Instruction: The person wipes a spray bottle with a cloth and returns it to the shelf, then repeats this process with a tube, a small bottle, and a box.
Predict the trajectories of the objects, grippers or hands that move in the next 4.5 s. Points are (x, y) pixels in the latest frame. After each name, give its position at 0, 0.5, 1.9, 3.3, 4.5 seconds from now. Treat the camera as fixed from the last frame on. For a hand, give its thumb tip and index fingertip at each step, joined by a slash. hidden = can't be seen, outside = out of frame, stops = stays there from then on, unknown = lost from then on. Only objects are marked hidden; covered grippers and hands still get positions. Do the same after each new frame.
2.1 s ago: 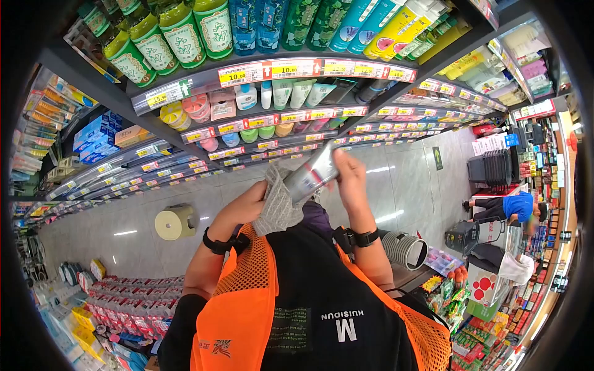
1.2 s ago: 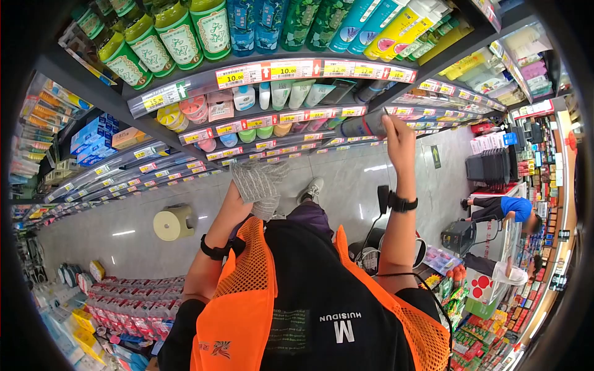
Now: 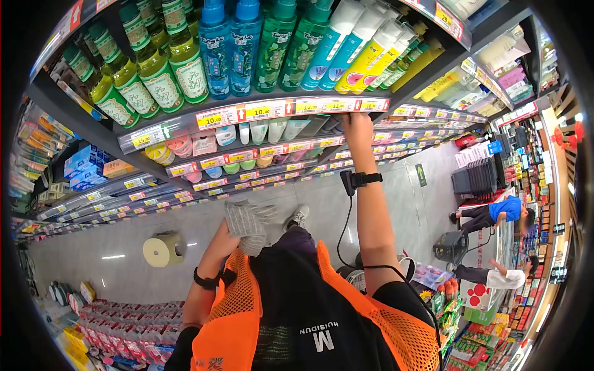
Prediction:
gray striped cloth: (249, 224) (252, 223) hidden (356, 183) (242, 244)
right hand: (344, 113)/(349, 110) (345, 113)/(346, 113) (377, 171)/(380, 162) (435, 116)/(433, 120) (348, 155)/(350, 142)

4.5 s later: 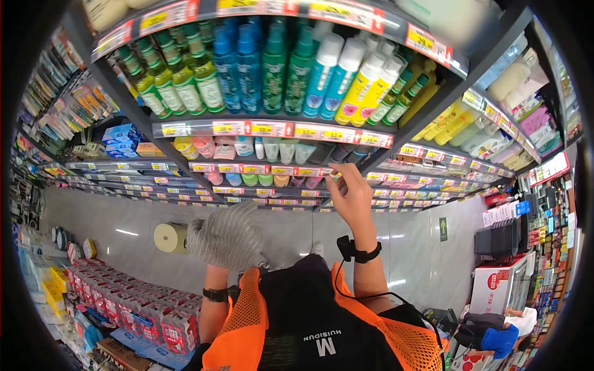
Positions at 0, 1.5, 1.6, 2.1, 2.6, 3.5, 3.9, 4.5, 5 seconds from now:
gray striped cloth: (226, 237) (198, 250) (198, 250) (198, 247) (248, 250) (239, 257) (244, 268) (248, 236) (243, 245)
yellow spray bottle with white top: (376, 92) (382, 101) (383, 102) (399, 122) (256, 209) (246, 227) (250, 231) (286, 234) (265, 274)
left hand: (203, 229)/(228, 214) (190, 246)/(202, 232) (190, 245)/(202, 232) (194, 242)/(203, 228) (246, 246)/(246, 224) (240, 264)/(241, 241) (248, 267)/(249, 237) (250, 248)/(252, 226) (244, 246)/(240, 219)
right hand: (331, 180)/(333, 167) (386, 90)/(411, 76) (385, 92)/(412, 80) (409, 118)/(447, 117) (249, 207)/(266, 171) (233, 242)/(244, 200) (228, 260)/(231, 235) (268, 251)/(274, 230) (244, 267)/(241, 260)

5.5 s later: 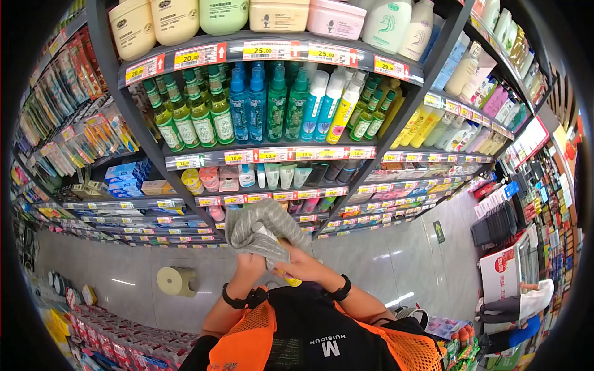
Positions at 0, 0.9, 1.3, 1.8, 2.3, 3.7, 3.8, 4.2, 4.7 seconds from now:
gray striped cloth: (263, 232) (273, 241) (262, 239) (221, 238) (226, 246) (230, 249) stops
yellow spray bottle with white top: (284, 269) (288, 269) (290, 272) (312, 225) (368, 153) (348, 116) (348, 115) (346, 115) (341, 118)
left hand: (261, 241)/(262, 228) (280, 249)/(271, 226) (256, 238)/(257, 222) (204, 232)/(213, 220) (211, 239)/(219, 228) (216, 240)/(224, 229) stops
right hand: (273, 263)/(264, 252) (284, 253)/(277, 276) (270, 270)/(275, 276) (306, 232)/(308, 214) (366, 153)/(379, 143) (353, 118)/(373, 106) (352, 117)/(372, 104) (354, 117)/(371, 102) (358, 115)/(374, 99)

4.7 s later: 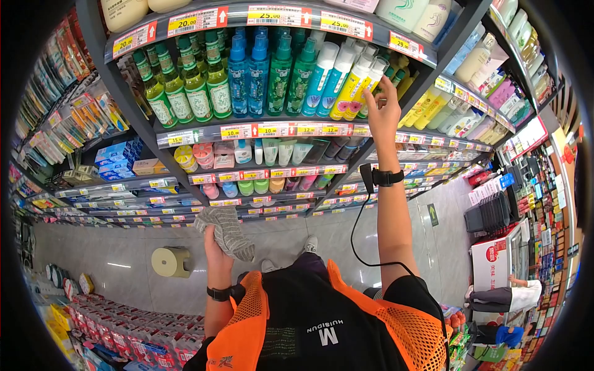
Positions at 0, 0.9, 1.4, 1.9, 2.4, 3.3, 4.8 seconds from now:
gray striped cloth: (226, 232) (227, 233) (227, 232) (227, 232) (228, 232) (228, 234) (196, 272)
right hand: (366, 92)/(384, 77) (358, 90)/(386, 71) (355, 91)/(387, 71) (371, 89)/(393, 69) (353, 99)/(364, 59) (351, 98)/(360, 56) (206, 294)/(192, 282)

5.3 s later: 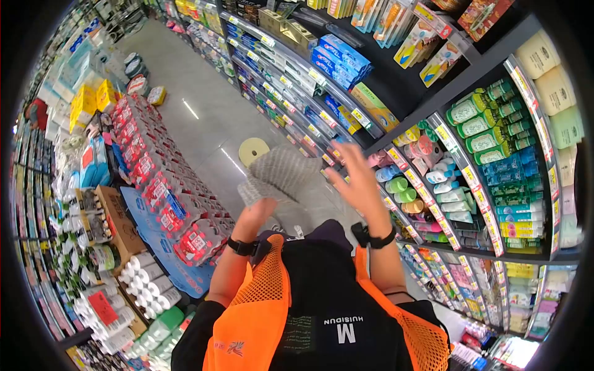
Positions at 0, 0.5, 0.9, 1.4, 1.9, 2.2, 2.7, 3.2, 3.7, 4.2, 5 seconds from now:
gray striped cloth: (278, 173) (225, 170) (222, 126) (278, 57) (276, 33) (274, 46) (277, 50) (269, 53) (272, 32) (272, 46) (262, 15)
yellow toothpaste box: (375, 107) (366, 98) (382, 91) (339, 56) (265, 38) (273, 31) (291, 25) (297, 30) (273, 33) (285, 29) (262, 36)
left hand: (263, 178)/(280, 161) (216, 184)/(212, 173) (215, 132)/(214, 124) (262, 69)/(271, 65) (275, 27)/(287, 33) (271, 44)/(279, 42) (280, 46)/(289, 41) (277, 57)/(290, 46) (268, 35)/(276, 34) (270, 46)/(281, 42) (259, 19)/(263, 14)
right hand: (330, 171)/(337, 143) (372, 113)/(381, 100) (381, 99)/(391, 101) (331, 66)/(348, 70) (250, 46)/(260, 50) (252, 48)/(279, 44) (258, 44)/(287, 39) (274, 48)/(294, 45) (255, 45)/(270, 46) (271, 42)/(281, 46) (253, 59)/(278, 38)

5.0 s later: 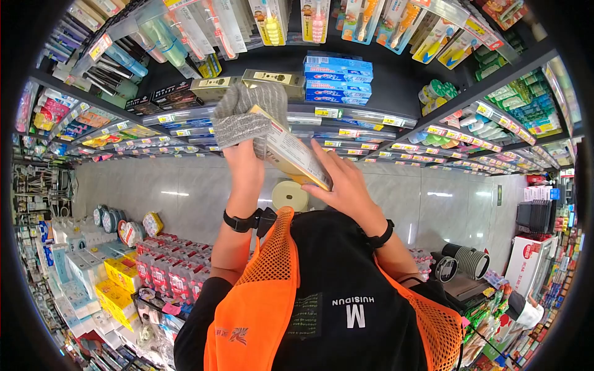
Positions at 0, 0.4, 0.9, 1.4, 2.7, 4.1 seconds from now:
gray striped cloth: (247, 116) (305, 161) (306, 172) (292, 160) (252, 163) (294, 182)
yellow toothpaste box: (290, 150) (287, 127) (312, 134) (311, 167) (397, 107) (388, 100)
left hand: (253, 127)/(246, 113) (309, 164)/(302, 141) (322, 173)/(319, 151) (306, 159)/(301, 140) (232, 174)/(240, 156) (292, 192)/(287, 173)
right hand: (309, 187)/(317, 140) (317, 173)/(328, 136) (329, 181)/(316, 177) (329, 202)/(308, 181) (409, 123)/(414, 112) (397, 110)/(397, 91)

